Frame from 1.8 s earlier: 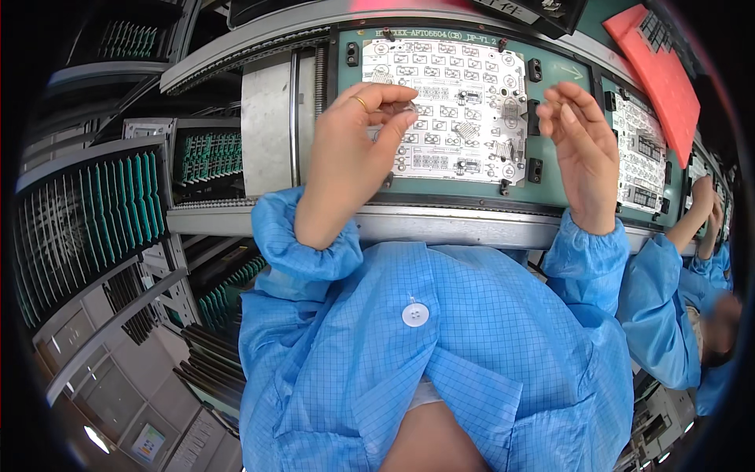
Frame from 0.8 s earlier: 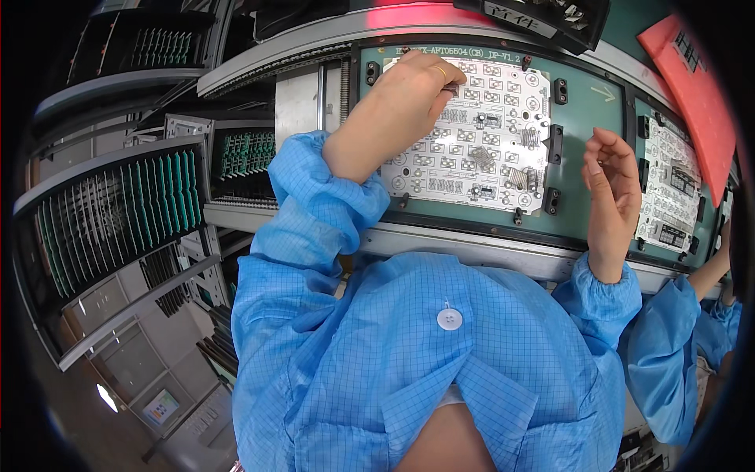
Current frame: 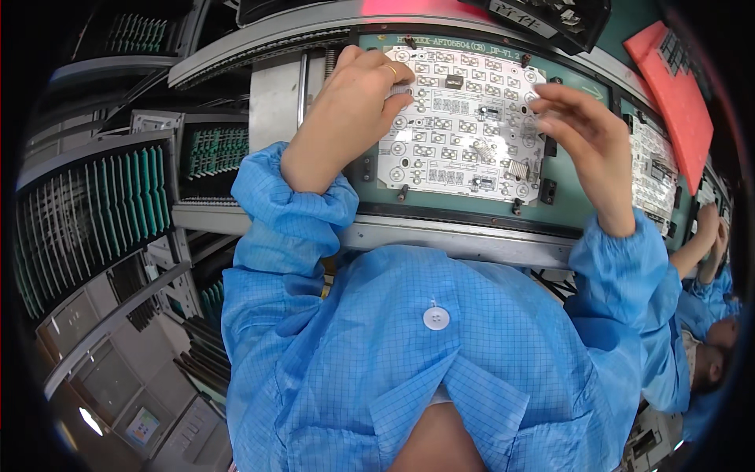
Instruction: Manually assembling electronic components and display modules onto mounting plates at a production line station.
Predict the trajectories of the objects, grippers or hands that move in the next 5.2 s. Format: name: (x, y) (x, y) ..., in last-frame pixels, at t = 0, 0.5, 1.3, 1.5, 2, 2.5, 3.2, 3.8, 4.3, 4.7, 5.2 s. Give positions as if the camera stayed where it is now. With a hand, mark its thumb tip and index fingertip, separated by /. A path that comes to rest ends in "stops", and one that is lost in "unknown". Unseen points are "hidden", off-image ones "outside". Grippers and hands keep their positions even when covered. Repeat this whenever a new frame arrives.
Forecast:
small metal spring clip: (534, 105) (484, 79) (499, 88) stops
small metal spring clip: (401, 91) (390, 70) (447, 72) (495, 80) (507, 90) (512, 91) (520, 94) stops
small metal spring clip: hidden hidden hidden hidden (588, 139) (589, 123) (530, 91) (537, 98) stops
small metal spring clip: hidden hidden hidden hidden hidden hidden hidden (457, 135) (472, 154) (478, 156) hidden
left hand: (405, 98)/(408, 78) (401, 80)/(395, 60) (448, 85)/(447, 59) (495, 86)/(499, 64) (505, 97)/(510, 81) (534, 140)/(547, 120) (461, 118)/(472, 103) (455, 145)/(458, 124) (468, 163)/(481, 149) (472, 164)/(484, 149) (474, 167)/(488, 149)
right hand: (547, 120)/(539, 89) (495, 88)/(482, 61) (498, 167)/(492, 141) (527, 156)/(519, 124) (581, 145)/(594, 122) (582, 128)/(586, 104) (534, 99)/(528, 70) (549, 179)/(544, 144) (558, 175)/(551, 154) (556, 176)/(553, 153) (543, 175)/(546, 146)

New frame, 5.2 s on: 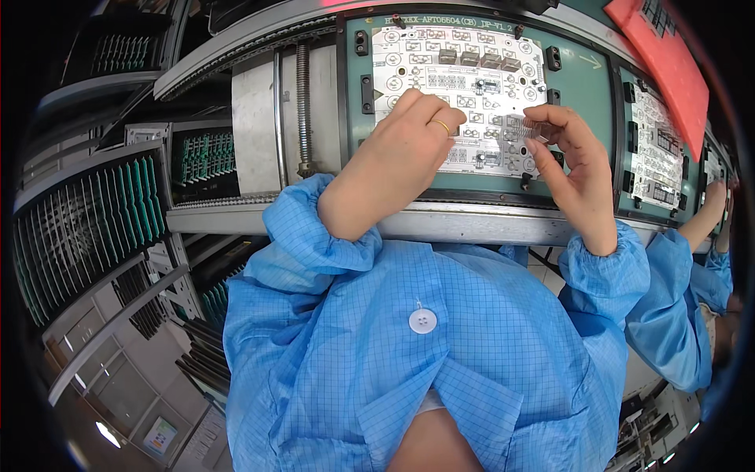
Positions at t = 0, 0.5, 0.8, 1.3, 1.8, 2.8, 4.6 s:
small metal spring clip: (533, 130) (497, 143) (505, 133) (483, 131) (489, 133) stops
small metal spring clip: hidden (481, 145) (470, 132) (434, 124) (457, 125) hidden (513, 136)
left hand: (451, 146)/(463, 124) (479, 161)/(491, 128) (463, 147)/(473, 124) (436, 133)/(439, 115) (452, 143)/(453, 112) (506, 152)/(521, 128) outside
right hand: (529, 148)/(527, 115) (498, 163)/(498, 117) (504, 150)/(501, 117) (499, 143)/(488, 120) (510, 137)/(504, 98) (588, 95)/(587, 62) (575, 79)/(563, 45)

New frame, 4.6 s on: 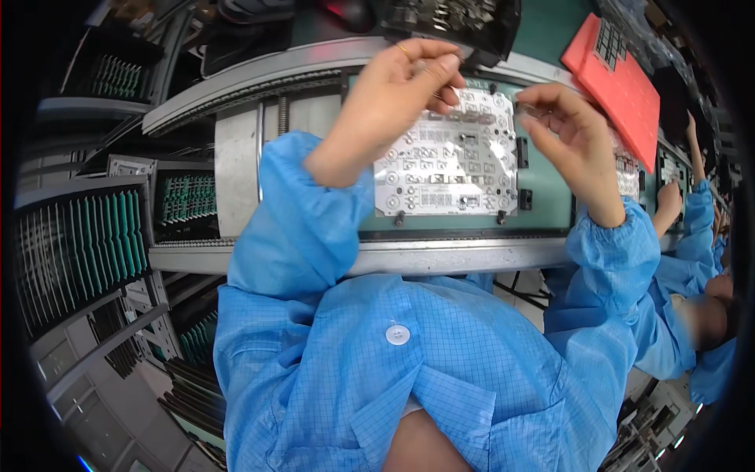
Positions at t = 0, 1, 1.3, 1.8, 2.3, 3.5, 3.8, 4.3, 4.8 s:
red foam pad: (617, 86) (617, 86) (625, 85) (621, 74) (637, 104) (562, 39) (554, 33) (574, 23) (574, 23)
black segment display module: hidden hidden hidden hidden hidden hidden outside (496, 28) (451, 103)
black segment display module: hidden hidden hidden hidden hidden hidden outside outside (485, 130)
left hand: (456, 60)/(464, 58) outside (424, 32)/(430, 18) (509, 94)/(518, 77) (609, 81)/(576, 33) outside outside (544, 27)/(503, 7) (490, 93)/(481, 99)
right hand: (528, 125)/(518, 96) (503, 187)/(493, 159) (594, 93)/(602, 74) (580, 30)/(618, 46) (673, 110)/(685, 119) (561, 49)/(556, 2) (559, 52)/(550, 2) (575, 9)/outside (514, 116)/(494, 81)

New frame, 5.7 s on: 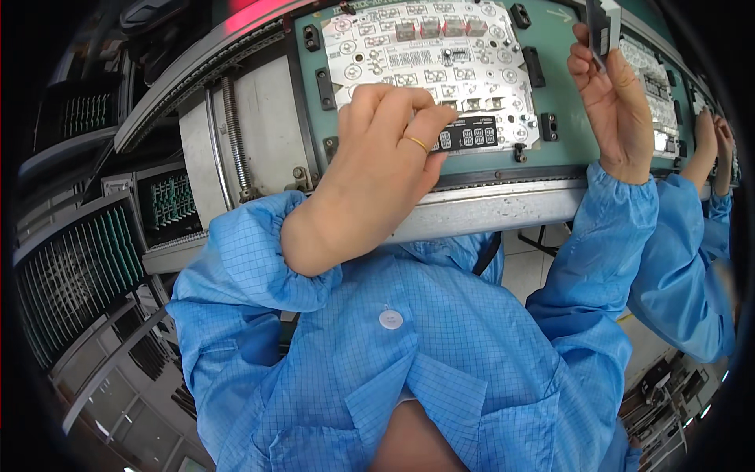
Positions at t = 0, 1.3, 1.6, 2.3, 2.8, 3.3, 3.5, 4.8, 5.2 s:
black segment display module: (458, 136) (458, 126) (455, 121) (464, 126) stops
black segment display module: (602, 29) hidden (588, 48) (444, 49) (427, 51) (430, 48) (587, 67) stops
left hand: (434, 157)/(456, 115) (432, 143)/(438, 104) (425, 140)/(433, 105) (290, 172)/(283, 152) (289, 171)/(284, 151) (288, 175)/(282, 153) (287, 173)/(282, 151) (262, 460)/outside (275, 467)/outside
right hand: (623, 58)/(586, 25) (609, 45)/(578, 19) (609, 47)/(581, 20) (487, 56)/(465, 27) (468, 67)/(457, 33) (473, 64)/(458, 31) (478, 57)/(463, 27) (337, 331)/(330, 330) (283, 416)/(273, 402)

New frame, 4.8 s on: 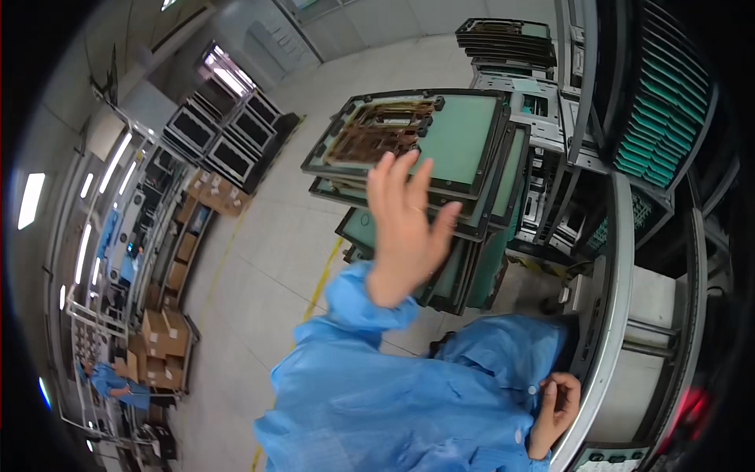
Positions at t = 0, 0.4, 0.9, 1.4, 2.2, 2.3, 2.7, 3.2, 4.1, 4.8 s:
green carrier pallet with black frame: (410, 142) (394, 144) (620, 312) (650, 363) (662, 354) (653, 368) (645, 370) stops
white circuit board panel: hidden hidden hidden hidden hidden hidden hidden hidden (694, 383) (655, 352)
left hand: (450, 201)/(430, 162) (417, 196)/(404, 176) (545, 410)/(578, 367) (663, 228)/(642, 226) (658, 261)/(648, 254) (665, 287)/(655, 280) unknown
right hand: (552, 383)/(553, 377) (535, 321)/(537, 302) (591, 427)/(631, 392) (614, 430)/(625, 427) (624, 427)/(641, 452) (626, 444)/(638, 457) (620, 433)/(640, 429) (626, 442)/(643, 438) unknown

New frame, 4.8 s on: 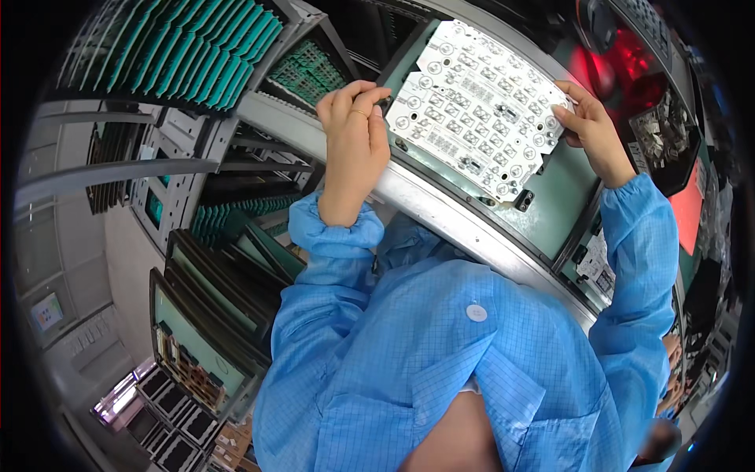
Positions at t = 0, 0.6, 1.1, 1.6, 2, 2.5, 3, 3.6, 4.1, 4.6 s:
white circuit board panel: (478, 109) (475, 116) (476, 117) (475, 120) (483, 120) (480, 123) (488, 127) stops
left hand: (376, 113)/(385, 96) (392, 119)/(395, 98) (407, 127)/(403, 99) (408, 129)/(404, 101) (405, 126)/(406, 102) (413, 122)/(416, 99) (465, 145)/(482, 114) (506, 153)/(519, 105) (506, 154)/(521, 108) (511, 147)/(521, 103)
right hand: (551, 105)/(543, 89) (556, 123)/(551, 91) (525, 169)/(516, 133) (527, 107)/(529, 81) (521, 90)/(527, 73) (528, 97)/(531, 64) (528, 143)/(509, 111) (569, 122)/(567, 117) (533, 65)/(517, 45) (544, 64)/(521, 46)

